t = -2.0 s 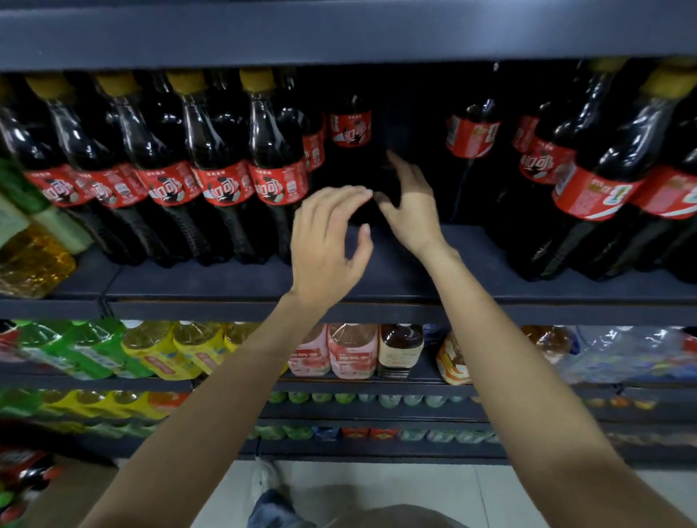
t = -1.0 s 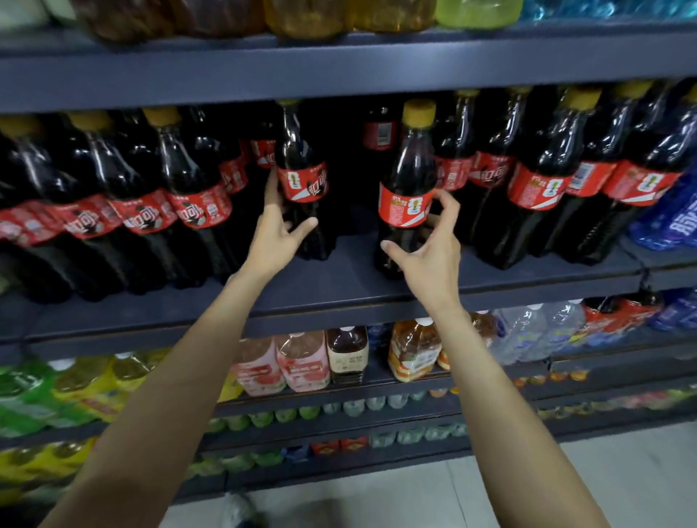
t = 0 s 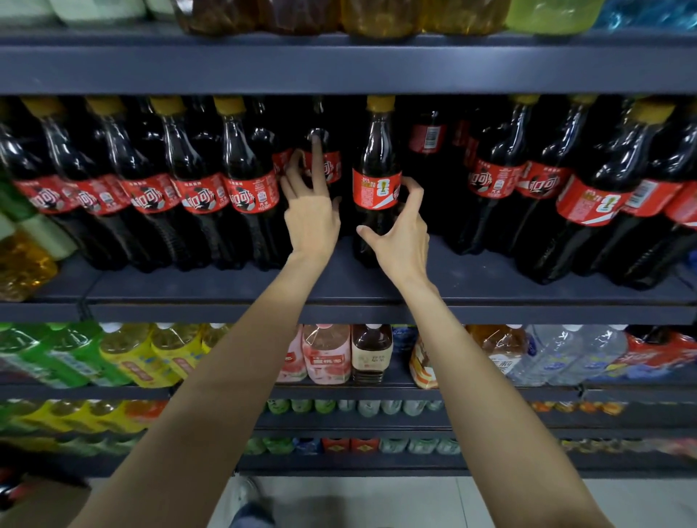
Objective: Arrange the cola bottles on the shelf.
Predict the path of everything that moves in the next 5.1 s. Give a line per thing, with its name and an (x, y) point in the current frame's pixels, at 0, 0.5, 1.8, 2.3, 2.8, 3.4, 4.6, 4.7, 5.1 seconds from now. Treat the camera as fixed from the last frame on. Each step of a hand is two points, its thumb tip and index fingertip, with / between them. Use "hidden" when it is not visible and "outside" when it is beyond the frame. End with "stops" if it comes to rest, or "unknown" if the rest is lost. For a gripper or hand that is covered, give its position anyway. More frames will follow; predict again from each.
cola bottle with red label: (322, 172) hidden (336, 169) stops
cola bottle with red label: (376, 191) (316, 193) stops
cola bottle with red label: (426, 145) (426, 145) (426, 145) (425, 146) (420, 155) (376, 149) (350, 136) hidden hidden
cola bottle with red label: (493, 181) (493, 181) (493, 181) (489, 182) (480, 188) (443, 172) (383, 155) (372, 152) (361, 151)
left hand: (335, 201)/(307, 140) (271, 217)/(232, 183) (400, 220)/(386, 179) (435, 170)/(396, 135) (428, 187)/(400, 160) (394, 171)/(346, 141) (364, 217)/(366, 190) (338, 208)/(324, 176) (324, 203)/(295, 170)
right hand: (360, 227)/(401, 181) (296, 228)/(345, 182) (477, 222)/(511, 200) (453, 201)/(517, 188) (447, 213)/(507, 185) (420, 204)/(462, 162) (367, 184)/(399, 142) (356, 182)/(387, 140) (348, 184)/(380, 142)

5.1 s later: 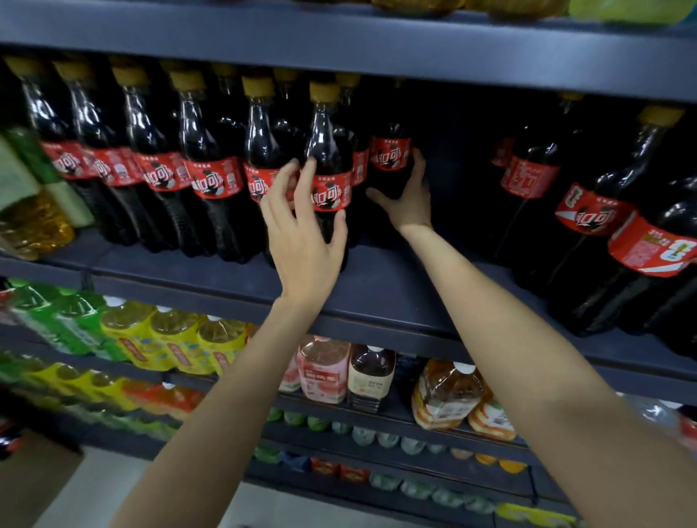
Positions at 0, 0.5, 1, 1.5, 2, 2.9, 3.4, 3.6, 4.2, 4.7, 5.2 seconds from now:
cola bottle with red label: (591, 212) (591, 212) (585, 213) (408, 188) (394, 182) (389, 178) hidden hidden hidden hidden hidden
cola bottle with red label: (651, 246) (651, 246) (643, 250) (493, 215) (452, 196) (453, 202) (381, 198) stops
left hand: (335, 204)/(307, 163) (477, 230)/(482, 204) (589, 251)/(552, 197) (422, 216)/(374, 171) (397, 225)/(361, 169) (401, 229)/(360, 187) (334, 237)/(296, 191) (336, 239)/(298, 190) (333, 237)/(296, 188) (338, 246)/(298, 192) (527, 230)/(485, 179)
right hand: (370, 191)/(412, 152) (567, 251)/(599, 235) (593, 272)/(690, 250) (458, 245)/(522, 212) (422, 226)/(477, 190) (425, 232)/(480, 192) (356, 227)/(405, 194) (354, 233)/(400, 199) (362, 240)/(402, 207) (349, 234)/(403, 211) (599, 278)/(645, 256)

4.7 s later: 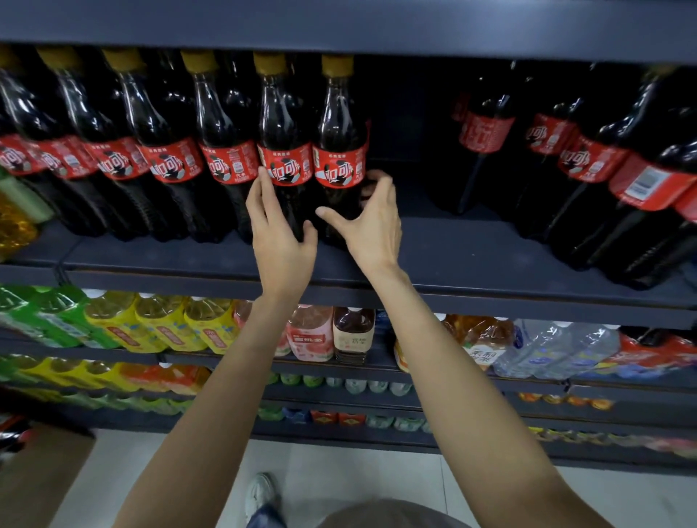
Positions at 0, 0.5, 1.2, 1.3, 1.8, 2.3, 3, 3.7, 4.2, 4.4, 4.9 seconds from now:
cola bottle with red label: outside outside outside outside (600, 214) (490, 164) (464, 139) (449, 130) (396, 123) stops
cola bottle with red label: (482, 138) (482, 138) (484, 150) (485, 151) (477, 156) (415, 130) (402, 106) (401, 108) hidden hidden hidden
left hand: (307, 217)/(260, 168) (483, 185)/(443, 137) (488, 184)/(463, 143) (486, 184)/(465, 143) (485, 188)/(437, 155) (425, 151)/(385, 123) (406, 158)/(381, 104) (409, 188)/(396, 136) (349, 186)/(308, 149) (347, 202)/(317, 160) (460, 179)/(444, 137)
right hand: (316, 205)/(366, 176) (547, 224)/(586, 200) (667, 234)/outside (667, 231)/outside (552, 247)/(640, 191) (457, 185)/(513, 149) (439, 188)/(487, 128) (427, 177)/(471, 121) (376, 166)/(418, 114) (375, 174)/(415, 127) (580, 206)/(594, 188)

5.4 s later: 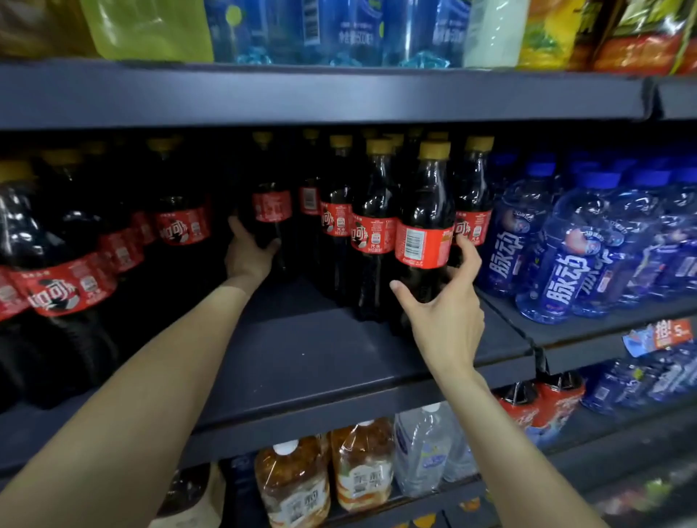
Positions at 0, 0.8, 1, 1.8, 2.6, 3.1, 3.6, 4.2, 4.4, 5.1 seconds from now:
cola bottle with red label: (424, 245) (290, 261) (282, 256) (282, 256) (173, 272) (147, 275) stops
cola bottle with red label: (338, 221) (338, 221) (338, 221) (338, 221) (338, 221) (338, 221) (338, 221) (302, 228) (241, 226) (241, 209)
cola bottle with red label: (374, 235) (374, 235) (374, 235) (374, 235) (374, 235) (374, 235) (374, 235) (367, 233) (343, 226) (304, 219)
cola bottle with red label: (272, 208) (211, 254) (191, 246) (173, 248) hidden hidden (187, 245) stops
left hand: (278, 240)/(236, 209) (235, 288)/(170, 252) (224, 274)/(157, 252) (205, 292)/(137, 252) (95, 318)/(5, 264) (81, 337)/(20, 286) (333, 277)/(300, 248) (322, 263)/(279, 229) (266, 252)/(213, 227) (261, 242)/(215, 211)
right hand: (393, 283)/(454, 237) (268, 308)/(315, 237) (249, 301)/(304, 239) (266, 304)/(294, 246) (145, 321)/(222, 247) (151, 345)/(215, 261) (364, 269)/(414, 235) (348, 259)/(393, 216) (326, 256)/(361, 216) (292, 250)/(319, 206)

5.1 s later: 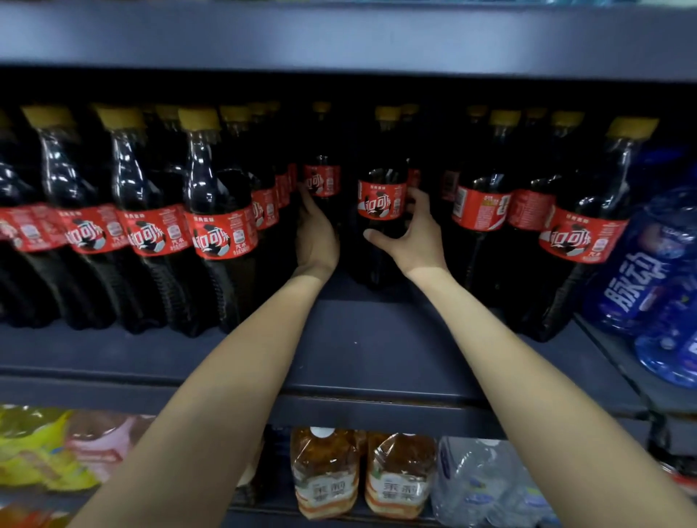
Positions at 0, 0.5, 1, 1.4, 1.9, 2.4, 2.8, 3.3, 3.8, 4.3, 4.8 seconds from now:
cola bottle with red label: (382, 201) (329, 200) (312, 197) (312, 197) (312, 197) hidden hidden hidden hidden hidden hidden
cola bottle with red label: (582, 236) (582, 236) (582, 236) (582, 236) (581, 240) (429, 223) (404, 234) (402, 235) (329, 241) (285, 234) (287, 235)
cola bottle with red label: (480, 210) (480, 210) (480, 210) (480, 210) (463, 215) (329, 218) (318, 220) (305, 213) (316, 211) stops
cola bottle with red label: (450, 188) (450, 188) (450, 188) (450, 188) (450, 188) (450, 188) (450, 188) (450, 188) (450, 188) (450, 188) (404, 188)
left hand: (336, 220)/(297, 183) (319, 269)/(320, 236) (292, 273)/(304, 250) (483, 266)/(442, 219) (476, 254)/(430, 215) (341, 263)/(294, 212) (338, 262)/(279, 217) (325, 261)/(280, 205) (261, 283)/(231, 232) (243, 275)/(181, 218) (310, 269)/(246, 206)
right hand: (364, 232)/(401, 190) (310, 235)/(347, 188) (326, 236)/(350, 196) (567, 269)/(621, 251) (532, 263)/(618, 231) (397, 256)/(453, 212) (378, 268)/(429, 213) (378, 270)/(426, 212) (307, 283)/(358, 219) (259, 275)/(321, 209) (391, 226)/(418, 192)

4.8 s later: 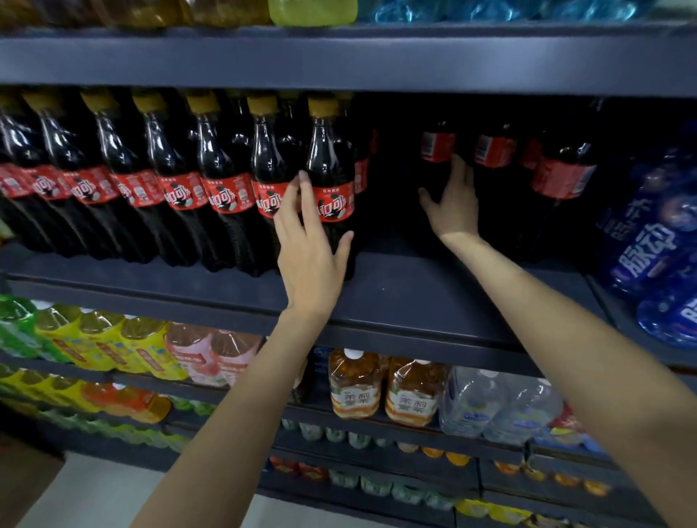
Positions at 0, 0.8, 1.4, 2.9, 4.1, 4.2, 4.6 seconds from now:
cola bottle with red label: (437, 152) (405, 163) (437, 164) (402, 150) (402, 150) (402, 150) hidden
cola bottle with red label: (493, 157) (493, 157) (493, 157) (493, 157) (446, 198) (450, 201) (416, 183)
cola bottle with red label: (560, 182) (560, 182) (560, 182) (560, 182) (525, 212) (526, 211) (542, 217)
left hand: (348, 228)/(298, 176) (349, 227)/(300, 174) (412, 245)/(397, 191) (475, 198)/(448, 166) (468, 231)/(415, 172) (477, 229)/(418, 174) (435, 203)/(387, 165)
right hand: (422, 189)/(451, 156) (387, 187)/(416, 161) (403, 177)/(448, 163) (560, 205)/(584, 180) (489, 229)/(554, 190) (501, 236)/(552, 195) (488, 225)/(573, 195)

